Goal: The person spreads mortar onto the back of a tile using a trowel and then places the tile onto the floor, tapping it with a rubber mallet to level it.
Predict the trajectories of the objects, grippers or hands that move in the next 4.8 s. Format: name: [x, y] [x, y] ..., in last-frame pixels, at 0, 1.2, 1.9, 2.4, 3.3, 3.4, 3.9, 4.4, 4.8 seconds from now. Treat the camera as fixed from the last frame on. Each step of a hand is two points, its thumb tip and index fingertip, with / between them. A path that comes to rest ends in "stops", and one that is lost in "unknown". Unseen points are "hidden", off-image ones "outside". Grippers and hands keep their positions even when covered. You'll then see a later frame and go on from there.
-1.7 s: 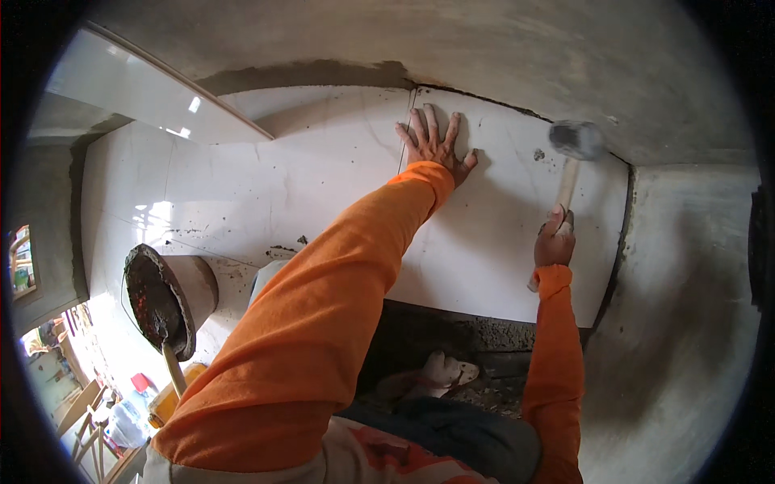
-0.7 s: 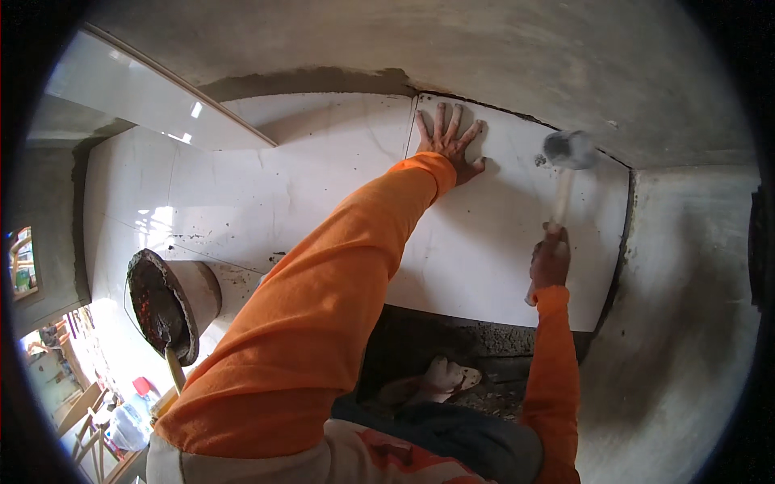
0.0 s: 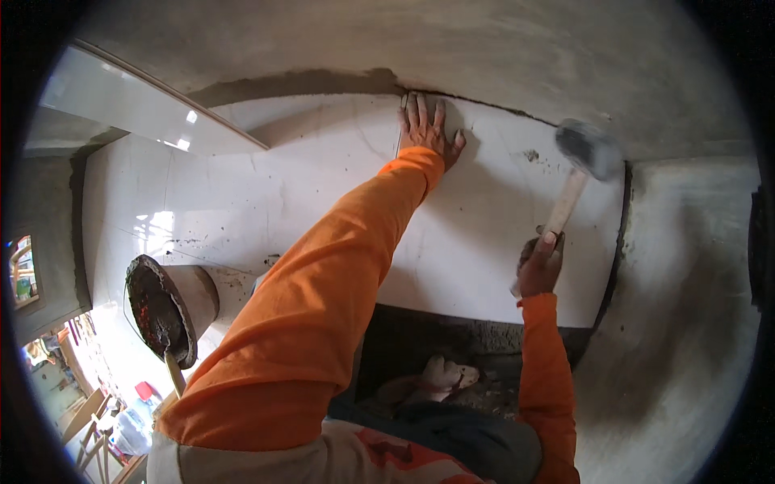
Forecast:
rubber mallet with wooden handle: [576, 181] [530, 186] [623, 258] [634, 318] [631, 353] [636, 360] [629, 375] [615, 344] [571, 262]
left hand: [459, 137]/[436, 103] [462, 140]/[442, 99] [567, 240]/[588, 210] [592, 250]/[593, 221] [594, 271]/[607, 246] [584, 310]/[600, 288] [475, 469]/[464, 474] [408, 394]/[411, 377] [485, 283]/[477, 245]
right hand: [553, 233]/[534, 235] [532, 235]/[529, 242] [600, 295]/[575, 301] [579, 347]/[578, 352] [605, 389]/[582, 391] [603, 390]/[582, 398] [593, 403]/[572, 401] [582, 353]/[563, 357] [558, 297]/[557, 294]

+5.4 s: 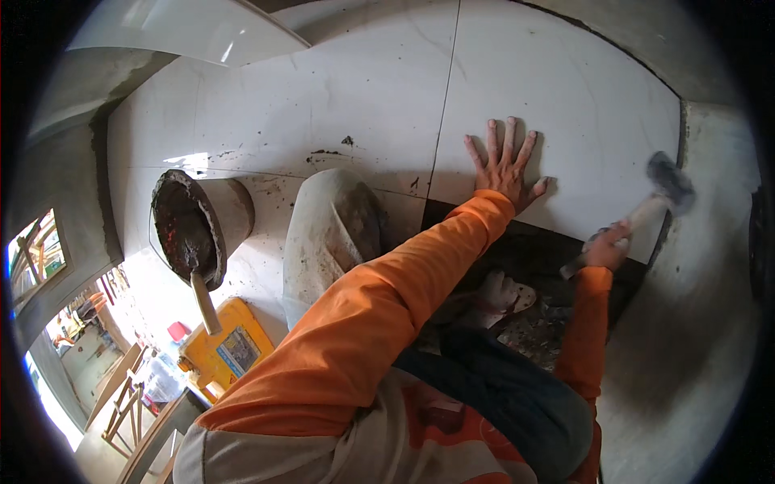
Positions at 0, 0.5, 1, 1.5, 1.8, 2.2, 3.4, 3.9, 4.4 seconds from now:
rubber mallet with wooden handle: [654, 204] [629, 190] [627, 197] [623, 190] [624, 191] [625, 193] [663, 129] [677, 141] [686, 163]
right hand: [622, 218]/[605, 223] [608, 217]/[599, 223] [610, 218]/[591, 231] [608, 209]/[589, 223] [607, 213]/[588, 229] [608, 213]/[590, 222] [649, 167]/[627, 175] [642, 168]/[625, 174] [654, 183]/[643, 180]

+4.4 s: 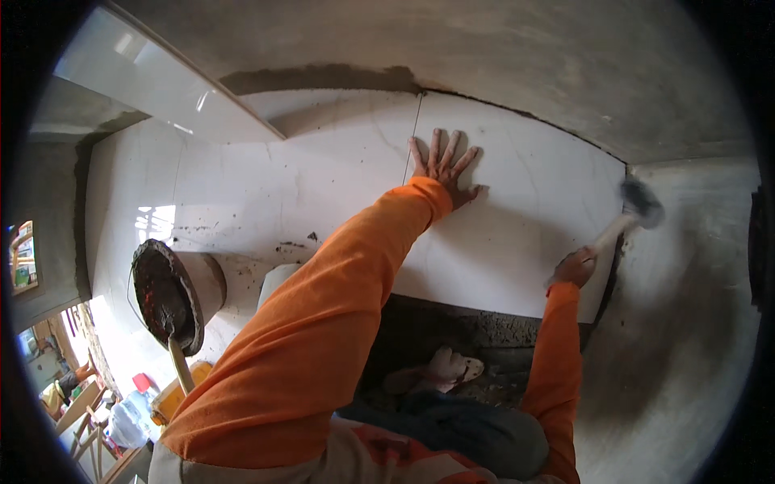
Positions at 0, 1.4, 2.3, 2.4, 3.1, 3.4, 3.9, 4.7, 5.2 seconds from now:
rubber mallet with wooden handle: [625, 220] [593, 193] [584, 182] [597, 192] [578, 186] [599, 183] [618, 196] [596, 185] [568, 171]
right hand: [592, 246]/[582, 244] [574, 228]/[561, 240] [576, 229]/[566, 238] [562, 226]/[557, 235] [572, 228]/[573, 236] [572, 219]/[556, 234] [585, 224]/[565, 233] [564, 227]/[551, 239] [541, 203]/[534, 215]

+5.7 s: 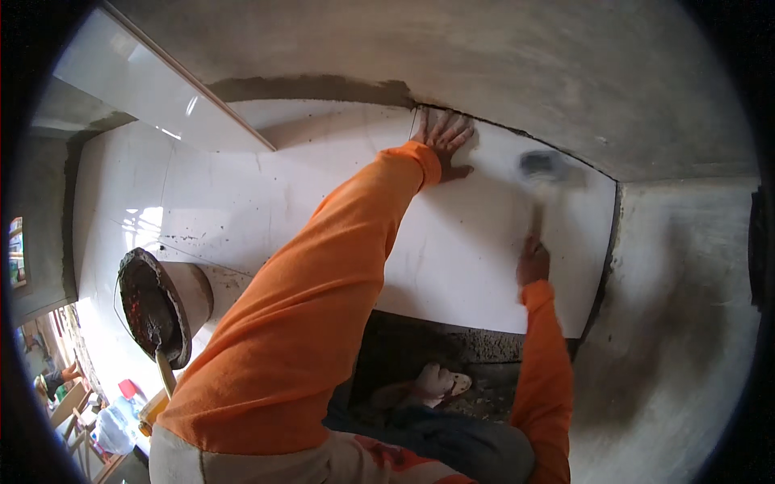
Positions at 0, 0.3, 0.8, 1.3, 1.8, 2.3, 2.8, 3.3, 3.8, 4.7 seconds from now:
rubber mallet with wooden handle: [539, 194] [577, 185] [575, 198] [540, 196] [560, 188] [570, 205] [544, 194] [546, 196] [556, 179] [603, 214]
right hand: [529, 233]/[531, 248] [546, 226]/[539, 238] [542, 237]/[528, 247] [529, 238]/[531, 249] [532, 230]/[530, 237] [551, 248]/[538, 265] [543, 223]/[543, 225] [536, 222]/[533, 229] [542, 208]/[532, 222] [578, 245]/[570, 243]

